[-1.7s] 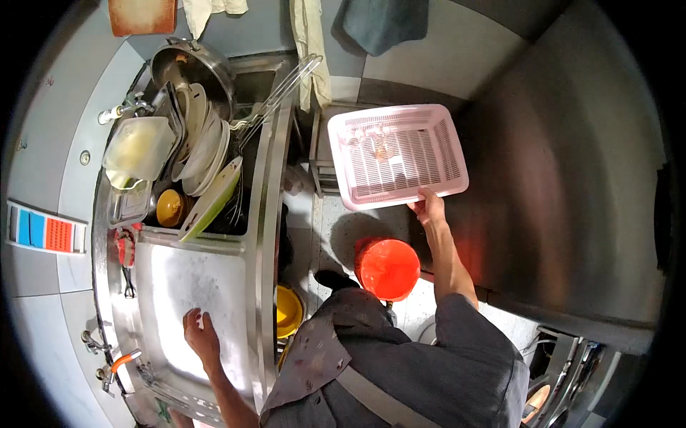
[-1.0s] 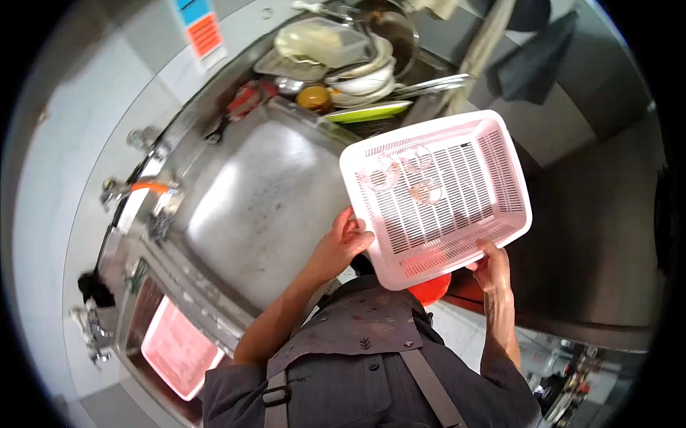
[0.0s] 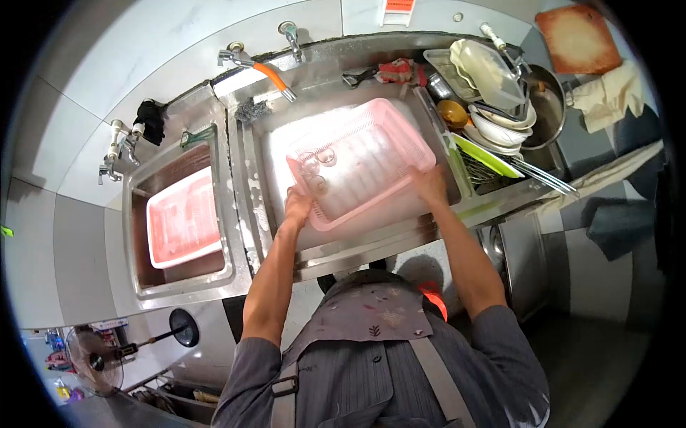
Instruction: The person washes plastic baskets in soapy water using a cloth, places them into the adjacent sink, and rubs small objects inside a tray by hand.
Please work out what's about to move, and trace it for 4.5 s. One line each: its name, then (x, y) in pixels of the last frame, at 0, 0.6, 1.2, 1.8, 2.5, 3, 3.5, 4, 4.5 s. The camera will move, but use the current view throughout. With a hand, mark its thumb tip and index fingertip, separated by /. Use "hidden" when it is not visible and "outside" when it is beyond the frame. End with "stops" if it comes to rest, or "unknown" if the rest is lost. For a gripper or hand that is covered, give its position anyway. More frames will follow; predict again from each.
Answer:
pink slotted plastic basket: (360, 163) (356, 177) (362, 181) stops
small clear glass cup: (327, 157) (332, 167) (337, 172) hidden hidden hidden hidden hidden hidden
small clear glass cup: (318, 185) (323, 196) (331, 201) (341, 192) (346, 200) (346, 200) (351, 190) (347, 181) hidden
left hand: (310, 197)/(306, 189) (312, 207)/(299, 201) (317, 208)/(301, 202) (339, 203)/(337, 193) (342, 188)/(346, 192) (342, 181)/(345, 187) (347, 171)/(344, 174) (336, 180)/(344, 183) (337, 175)/(343, 181)
right hand: (407, 173)/(420, 175) (405, 164)/(405, 153) (350, 161)/(356, 148) (349, 182)/(345, 174) (349, 187)/(348, 183) (348, 189)/(346, 185) (340, 185)/(338, 192) (350, 180)/(338, 176) (343, 184)/(347, 189)

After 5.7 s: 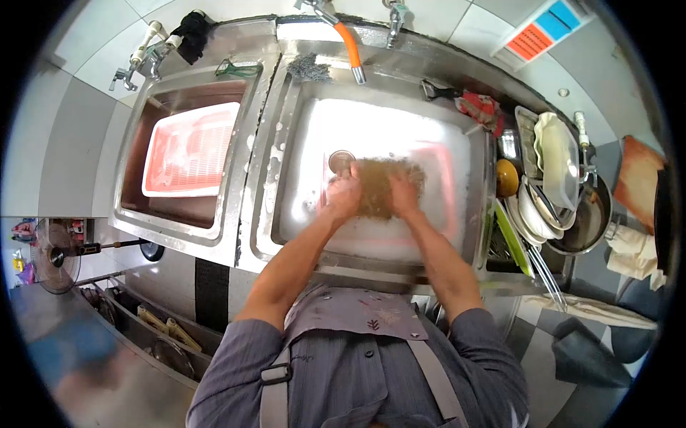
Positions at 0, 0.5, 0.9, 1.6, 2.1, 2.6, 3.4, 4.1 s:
wide clear glass cup: (342, 163) (360, 171) (364, 186) (366, 193) (368, 195) (380, 182) (381, 176) (360, 176)
left hand: (351, 190)/(347, 173) (369, 170)/(366, 174) (362, 166)/(368, 175) (364, 172)/(368, 184) (359, 156)/(374, 164) (372, 168)/(375, 169) (370, 169)/(379, 174) (351, 169)/(354, 171)
right hand: (393, 190)/(393, 178) (379, 174)/(383, 169) (362, 193)/(366, 168) (364, 197)/(370, 173) (365, 171)/(364, 178) (391, 167)/(382, 176) (384, 160)/(373, 163) (351, 177)/(356, 163)

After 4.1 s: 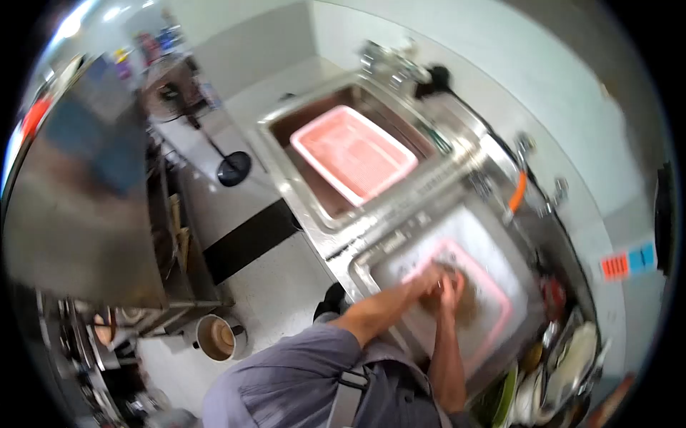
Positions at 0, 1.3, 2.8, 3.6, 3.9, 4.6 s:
wide clear glass cup: (449, 280) (435, 286) hidden hidden hidden hidden
left hand: (448, 271)/(447, 274) (444, 280)/(441, 286) (452, 288)/(458, 284) (447, 283)/(451, 279) (447, 299)/(451, 300) (449, 288)/(443, 294)
right hand: (446, 276)/(453, 270) (449, 307)/(458, 294) (376, 175)/(385, 146) (445, 260)/(451, 251) (448, 295)/(450, 288) (447, 292)/(449, 287)

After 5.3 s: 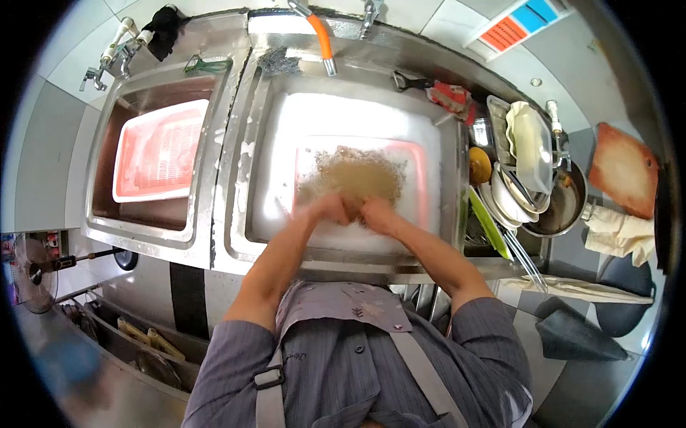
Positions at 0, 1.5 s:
left hand: (345, 221)/(345, 215) (340, 184)/(341, 187)
right hand: (364, 217)/(362, 212) (347, 193)/(347, 185)

